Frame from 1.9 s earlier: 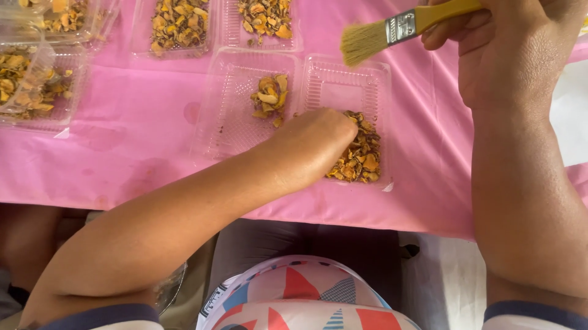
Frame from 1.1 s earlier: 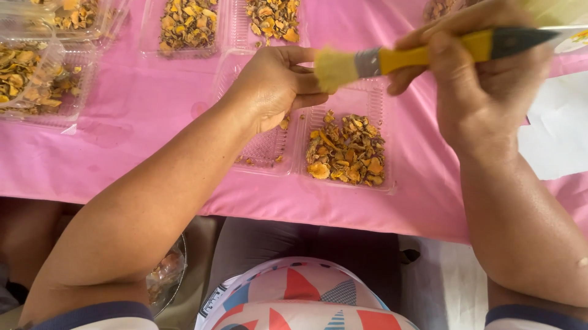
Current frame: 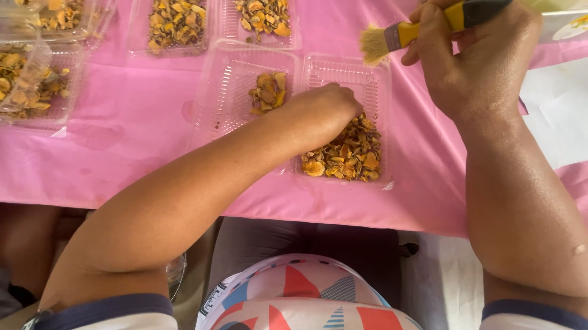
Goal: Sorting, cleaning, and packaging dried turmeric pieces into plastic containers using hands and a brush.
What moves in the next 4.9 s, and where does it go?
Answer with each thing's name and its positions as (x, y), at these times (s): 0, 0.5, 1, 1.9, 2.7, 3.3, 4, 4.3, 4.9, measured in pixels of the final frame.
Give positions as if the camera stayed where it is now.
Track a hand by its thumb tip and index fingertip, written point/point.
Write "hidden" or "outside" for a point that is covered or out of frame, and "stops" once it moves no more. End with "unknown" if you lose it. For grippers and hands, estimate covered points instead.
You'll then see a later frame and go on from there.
yellow-handled paintbrush: (434, 25) (430, 23) (431, 22) (440, 25) (438, 35) (428, 40) (444, 32) outside (436, 19)
pinch of dried turmeric pieces: hidden hidden hidden (333, 81) (337, 90) (325, 86) (321, 62) (331, 71) (302, 64)
left hand: (335, 125)/(340, 124) (331, 117)/(338, 120) (324, 124)/(334, 123) (333, 85)/(333, 88) (332, 97)/(337, 93) (324, 88)/(328, 85) (319, 79)/(324, 74) (326, 81)/(332, 82) (302, 73)/(303, 70)
right hand: (434, 7)/(412, 45) (431, 7)/(411, 45) (431, 5)/(411, 43) outside/(429, 13) (447, 10)/(449, 12) (433, 12)/(432, 26) (457, 9)/(441, 20) outside/(475, 25) outside/(445, 0)

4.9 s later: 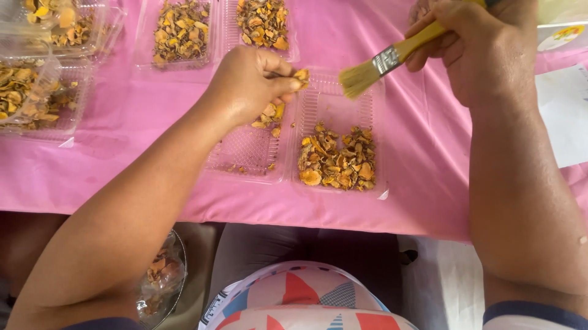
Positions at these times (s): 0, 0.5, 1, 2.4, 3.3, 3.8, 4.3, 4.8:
yellow-handled paintbrush: (425, 37) (423, 37) (420, 41) (429, 50) (435, 32) (422, 40) (393, 58) (392, 58)
pinch of dried turmeric pieces: hidden hidden hidden (320, 88) (320, 95) (305, 77) hidden hidden
left hand: (300, 86)/(301, 83) (234, 105)/(249, 111) (308, 148)/(314, 159) (322, 92)/(323, 86) (323, 97)/(323, 90) (306, 80)/(305, 72) (251, 114)/(245, 122) (326, 155)/(329, 164)
right hand: (435, 13)/(433, 20) (430, 17)/(426, 22) (422, 19)/(414, 31) (426, 28)/(431, 39) (429, 14)/(431, 29) (420, 18)/(417, 28) (392, 43)/(392, 49) (398, 47)/(389, 52)

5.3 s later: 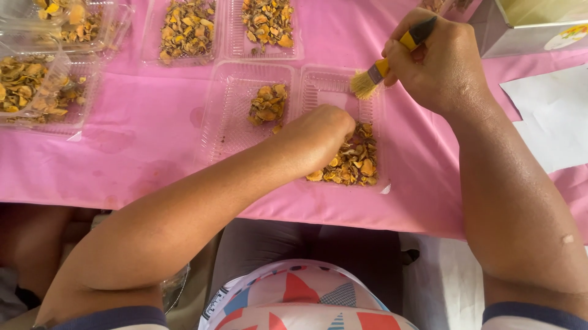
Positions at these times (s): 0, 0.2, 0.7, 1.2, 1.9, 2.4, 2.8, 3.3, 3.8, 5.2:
yellow-handled paintbrush: (391, 59) (391, 60) (391, 60) (391, 60) (426, 31) (432, 26) (425, 29) (424, 53) (421, 40) (405, 54)
pinch of dried turmeric pieces: hidden hidden hidden hidden (334, 118) (322, 82) (330, 90) (329, 96) (329, 97) hidden
left hand: (313, 146)/(330, 140) (308, 140)/(321, 149) (314, 152)/(325, 148) (335, 155)/(329, 150) (344, 117)/(344, 118) (323, 78)/(324, 77) (327, 88)/(331, 86) (334, 98)/(334, 94) (335, 91)/(334, 88) (247, 94)/(260, 104)
right hand: (395, 47)/(392, 54) (394, 48)/(392, 54) (394, 48)/(390, 56) (393, 47)/(390, 57) (421, 5)/(416, 25) (431, 11)/(419, 29) (430, 4)/(429, 21) (417, 27)/(419, 40) (427, 13)/(422, 29) (408, 38)/(397, 52)

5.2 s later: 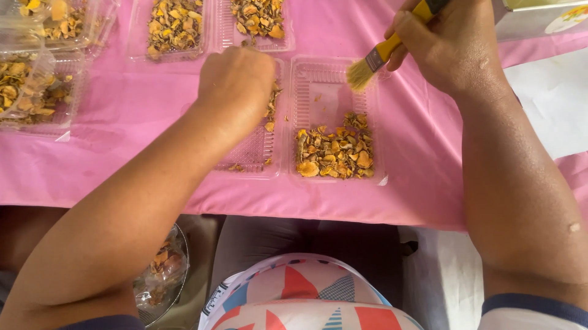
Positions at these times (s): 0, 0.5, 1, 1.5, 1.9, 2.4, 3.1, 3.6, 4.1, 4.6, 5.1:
yellow-handled paintbrush: (400, 39) (400, 38) (398, 38) (401, 31) (413, 31) (431, 13) (400, 54) (401, 52) (399, 54) stops
open clear plastic clamshell container: (288, 117) (288, 117) (288, 117) (288, 117) (288, 117) (288, 117) (296, 121) (307, 120) stops
pinch of dried turmeric pieces: hidden hidden hidden (347, 119) (323, 64) (318, 62) (264, 83) hidden hidden hidden hidden
left hand: (238, 85)/(252, 96) (333, 133)/(341, 137) (328, 132)/(336, 139) (341, 119)/(347, 128) (319, 65)/(317, 57) (316, 62)/(314, 56) (267, 84)/(276, 77) (294, 104)/(286, 108) (313, 126)/(308, 124) (330, 154)/(336, 159) (321, 152)/(332, 157)
right hand: (403, 22)/(392, 36) (407, 26)/(393, 39) (406, 30)/(392, 37) (406, 16)/(396, 32) outside/(416, 18) outside/(421, 6) (404, 39)/(407, 53) (410, 37)/(412, 48) (407, 40)/(404, 54) stops

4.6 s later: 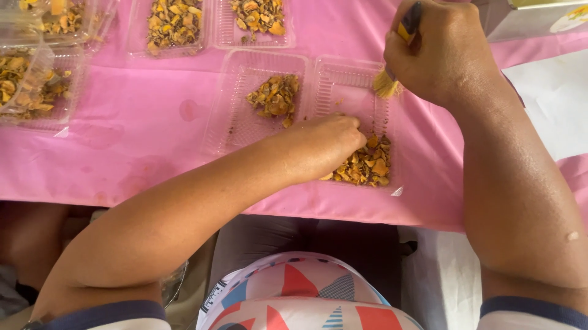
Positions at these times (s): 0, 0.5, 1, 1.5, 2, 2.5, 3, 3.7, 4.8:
yellow-handled paintbrush: (398, 52) (396, 51) (398, 48) (422, 41) (438, 37) (435, 27) (448, 17) outside (400, 46)
pinch of dried turmeric pieces: hidden hidden (347, 129) (333, 82) (341, 86) (343, 80) (339, 77) (343, 76) hidden
left hand: (330, 153)/(336, 158) (321, 150)/(332, 155) (341, 128)/(339, 123) (337, 82)/(334, 76) (345, 90)/(342, 85) (345, 84)/(345, 80) (340, 81)/(339, 77) (343, 80)/(342, 75) (316, 123)/(317, 135)
right hand: (407, 39)/(406, 53) (406, 39)/(409, 52) (405, 34)/(404, 42) (421, 13)/(418, 29) (429, 14)/(428, 31) outside/(445, 20) outside/(453, 15) outside/(458, 5) (409, 31)/(399, 42)

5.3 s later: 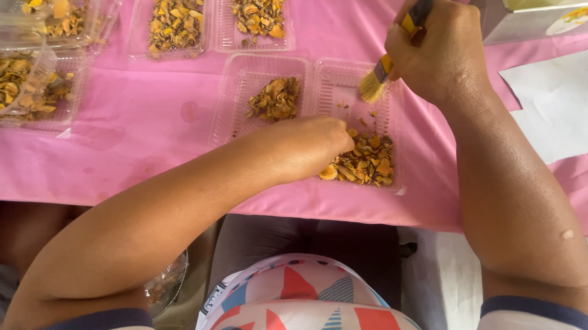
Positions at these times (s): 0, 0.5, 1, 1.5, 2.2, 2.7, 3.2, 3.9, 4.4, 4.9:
yellow-handled paintbrush: (397, 50) (397, 48) (397, 47) (399, 48) (424, 42) (447, 17) (455, 4) (447, 23) (458, 18) (444, 13)
pinch of dried turmeric pieces: hidden hidden hidden hidden hidden (355, 94) (348, 76) (352, 81) (348, 69) (347, 95)
left hand: (329, 154)/(324, 163) (322, 152)/(325, 146) (341, 145)/(329, 143) (340, 138)/(333, 134) (344, 110)/(345, 101) (354, 104)/(356, 98) (345, 84)/(350, 80) (351, 85)/(350, 85) (348, 78)/(346, 79) (342, 95)/(345, 91)
right hand: (408, 37)/(398, 50) (406, 35)/(399, 50) (407, 34)/(395, 51) (411, 31)/(399, 43) (429, 12)/(431, 26) outside/(450, 11) outside outside/(457, 14) outside/(445, 14) outside/(448, 3)

